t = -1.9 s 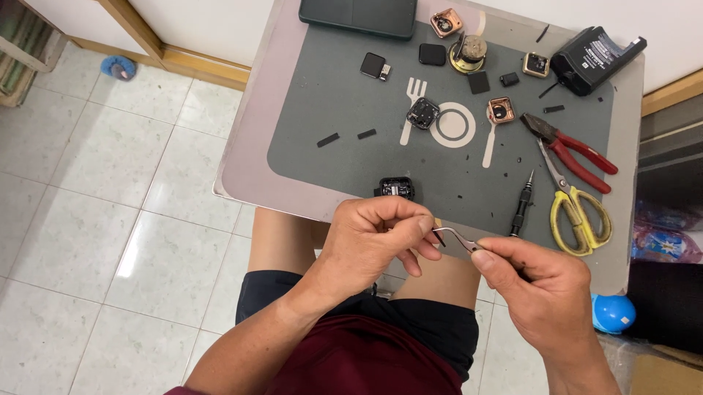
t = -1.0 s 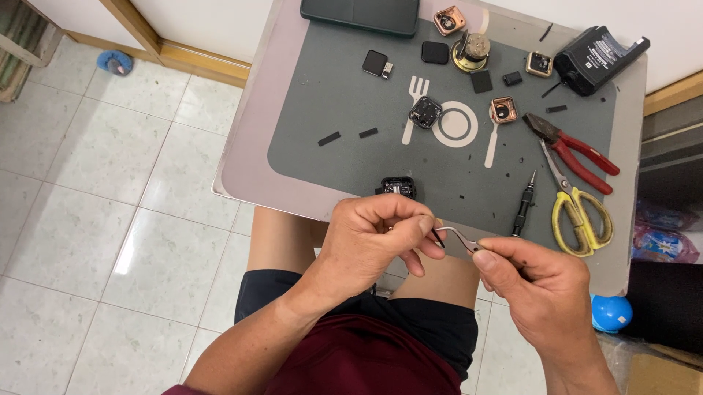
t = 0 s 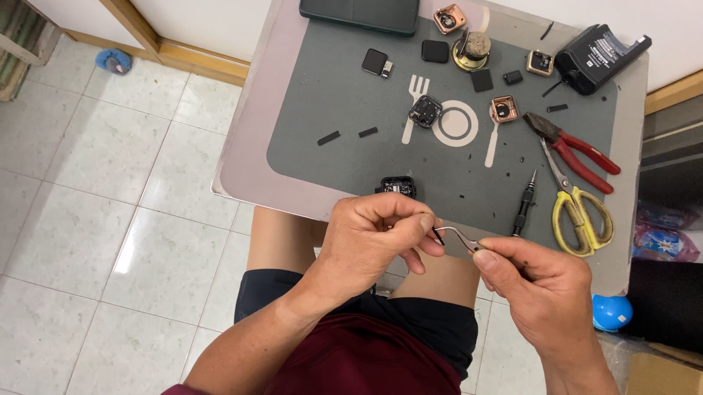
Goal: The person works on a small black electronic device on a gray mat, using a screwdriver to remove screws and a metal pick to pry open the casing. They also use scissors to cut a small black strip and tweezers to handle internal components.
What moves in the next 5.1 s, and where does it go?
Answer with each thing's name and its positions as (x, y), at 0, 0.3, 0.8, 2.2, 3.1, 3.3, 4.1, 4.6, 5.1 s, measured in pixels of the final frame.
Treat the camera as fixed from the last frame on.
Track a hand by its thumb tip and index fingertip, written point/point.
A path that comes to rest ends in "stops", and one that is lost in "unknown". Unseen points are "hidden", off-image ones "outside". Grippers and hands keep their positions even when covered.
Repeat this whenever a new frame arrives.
curved metal tweezers: (480, 250) (482, 249) (461, 190) (431, 178) (435, 193) (435, 192) (441, 194) (457, 196) (446, 207)
left hand: (429, 218)/(439, 230) (429, 213)/(440, 232) (384, 220)/(373, 174) (394, 206)/(388, 172) (392, 206)/(395, 175) stops
right hand: (481, 256)/(474, 248) (482, 254)/(480, 241) (460, 187)/(463, 192) (427, 175)/(435, 177) (441, 185)/(438, 190) (439, 183)/(439, 190) (437, 194)/(442, 191) (454, 196)/(457, 193) (445, 204)/(448, 203)

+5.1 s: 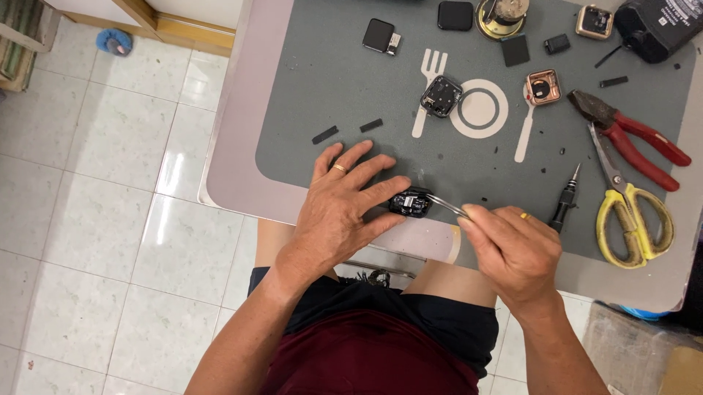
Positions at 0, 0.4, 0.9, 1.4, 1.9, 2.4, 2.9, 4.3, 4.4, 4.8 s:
curved metal tweezers: (466, 216) (467, 218) (466, 211) (460, 209) (458, 215) (457, 216) (460, 218) (458, 202) (459, 203) (507, 195)
right hand: (465, 213)/(468, 211) (466, 218)/(471, 212) (469, 209)/(471, 209) (461, 203)/(463, 208) (460, 210)/(461, 208) (458, 209)/(459, 212) (468, 207)/(464, 219) (463, 196)/(466, 206) (463, 191)/(476, 217) (509, 190)/(511, 199)

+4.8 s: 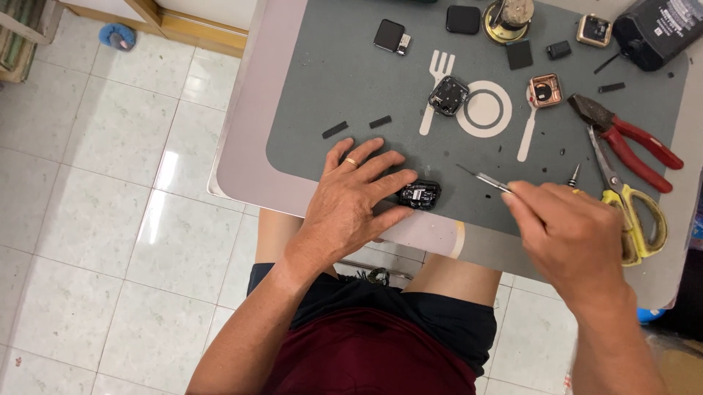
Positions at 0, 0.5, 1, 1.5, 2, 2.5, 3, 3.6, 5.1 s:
curved metal tweezers: (512, 192) (450, 203) (451, 203) (449, 208) (450, 209) (438, 219) (444, 218) (438, 218) (444, 215)
right hand: (514, 188)/(516, 196) (447, 202)/(450, 200) (446, 199)/(450, 202) (443, 207)/(443, 204) (451, 202)/(452, 210) (436, 211)/(439, 215) (444, 213)/(447, 212) (434, 210)/(439, 213) (440, 210)/(439, 212)

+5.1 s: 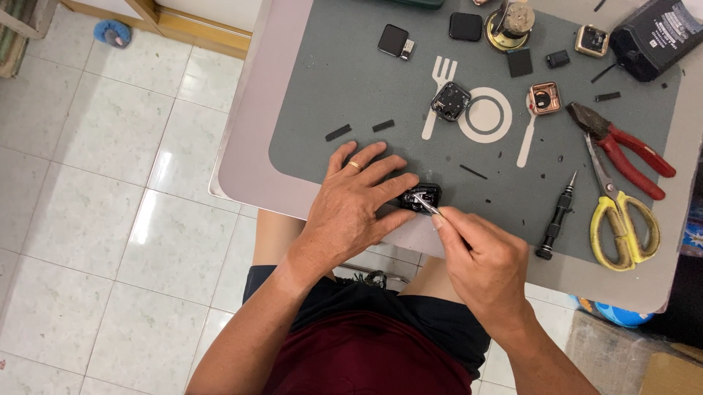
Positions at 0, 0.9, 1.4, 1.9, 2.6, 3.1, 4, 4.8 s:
curved metal tweezers: (444, 219) (444, 220) (444, 220) (444, 221) (456, 226) (493, 304) (372, 160) (372, 156)
black precision screwdriver: (559, 214) (559, 214) (559, 214) (559, 214) (559, 214) (559, 214) (548, 219) (461, 248)
left hand: (414, 207)/(415, 182) (414, 207)/(415, 182) (414, 208)/(415, 182) (412, 208)/(415, 181) (416, 213)/(418, 178) (436, 283)/(431, 282) (361, 186)/(338, 170) (419, 215)/(418, 179)
right hand: (440, 215)/(439, 217) (442, 214)/(440, 226) (446, 215)/(445, 229) (446, 219)/(444, 219) (465, 230)/(460, 219) (503, 329)/(510, 293) (575, 222)/(550, 214) (432, 227)/(441, 222)

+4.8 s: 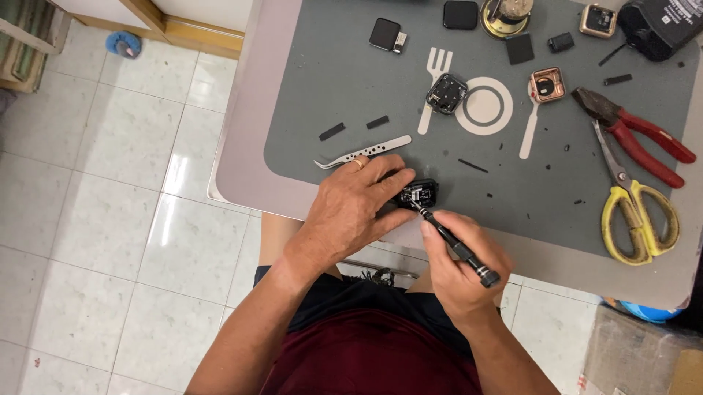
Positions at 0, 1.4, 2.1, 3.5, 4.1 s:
black precision screwdriver: (454, 244) (419, 260) (425, 259) (598, 252) (574, 220)
left hand: (414, 210)/(410, 173) (406, 203)/(409, 176) (410, 206)/(409, 176) (410, 215)/(423, 182) (416, 217)/(418, 184)
right hand: (428, 222)/(436, 217) (405, 231)/(413, 231) (407, 231)/(415, 229) (568, 229)/(577, 212) (563, 197)/(565, 190)

